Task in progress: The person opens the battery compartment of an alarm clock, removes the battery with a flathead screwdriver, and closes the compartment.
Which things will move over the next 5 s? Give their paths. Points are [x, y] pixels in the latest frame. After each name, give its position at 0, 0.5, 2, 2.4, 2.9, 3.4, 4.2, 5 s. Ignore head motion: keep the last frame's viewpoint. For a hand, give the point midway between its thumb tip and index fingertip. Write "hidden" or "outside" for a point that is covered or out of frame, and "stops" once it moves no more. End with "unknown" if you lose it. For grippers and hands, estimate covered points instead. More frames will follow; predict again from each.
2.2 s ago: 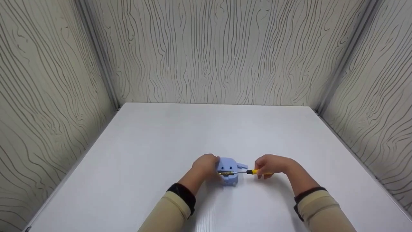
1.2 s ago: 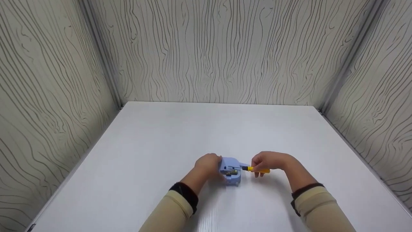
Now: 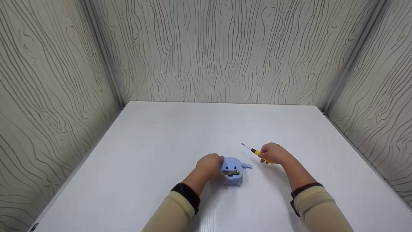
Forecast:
gold and black battery: [233, 173] [233, 173] [233, 173] [233, 173] [233, 173] [232, 173] [234, 170] [255, 158]
right hand: [263, 163] [268, 163] [263, 157] [251, 160] [241, 175] [240, 178] [244, 174] [264, 165]

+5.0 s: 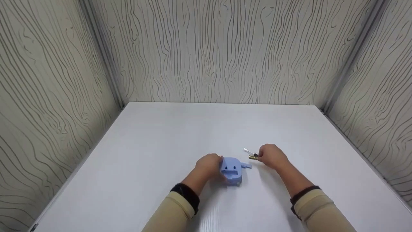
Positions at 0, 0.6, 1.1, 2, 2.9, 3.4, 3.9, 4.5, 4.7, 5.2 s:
light blue battery cover: [246, 166] [246, 166] [246, 166] [244, 166] [243, 164] [240, 153] [228, 162] [227, 170] stops
right hand: [264, 165] [267, 167] [268, 168] [250, 168] [250, 169] [248, 160] [237, 168] [236, 175] [236, 176] [234, 177]

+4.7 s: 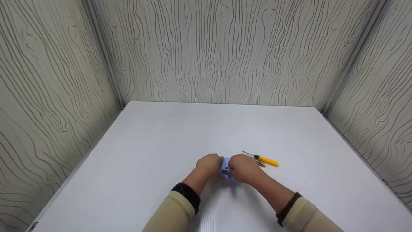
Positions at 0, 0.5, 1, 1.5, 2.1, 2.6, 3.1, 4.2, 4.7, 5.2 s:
light blue alarm clock: [229, 170] [229, 170] [229, 170] [229, 170] [227, 169] [229, 169] [229, 169] [239, 159] [241, 165] [239, 159]
left hand: [229, 174] [228, 175] [228, 174] [228, 175] [228, 174] [228, 174] [228, 173] [241, 174] [238, 169] [237, 165]
right hand: [236, 176] [234, 177] [234, 179] [235, 181] [232, 181] [231, 174] [232, 175] [238, 167] [239, 167] [239, 157]

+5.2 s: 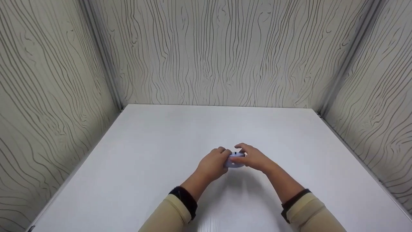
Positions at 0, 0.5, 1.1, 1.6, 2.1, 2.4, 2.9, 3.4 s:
light blue alarm clock: [235, 160] [229, 152] [229, 154] [227, 161] [227, 163] stops
left hand: [234, 167] [231, 159] [228, 154] [227, 162] [226, 164] [226, 166] stops
right hand: [237, 158] [240, 150] [240, 152] [238, 161] [240, 166] stops

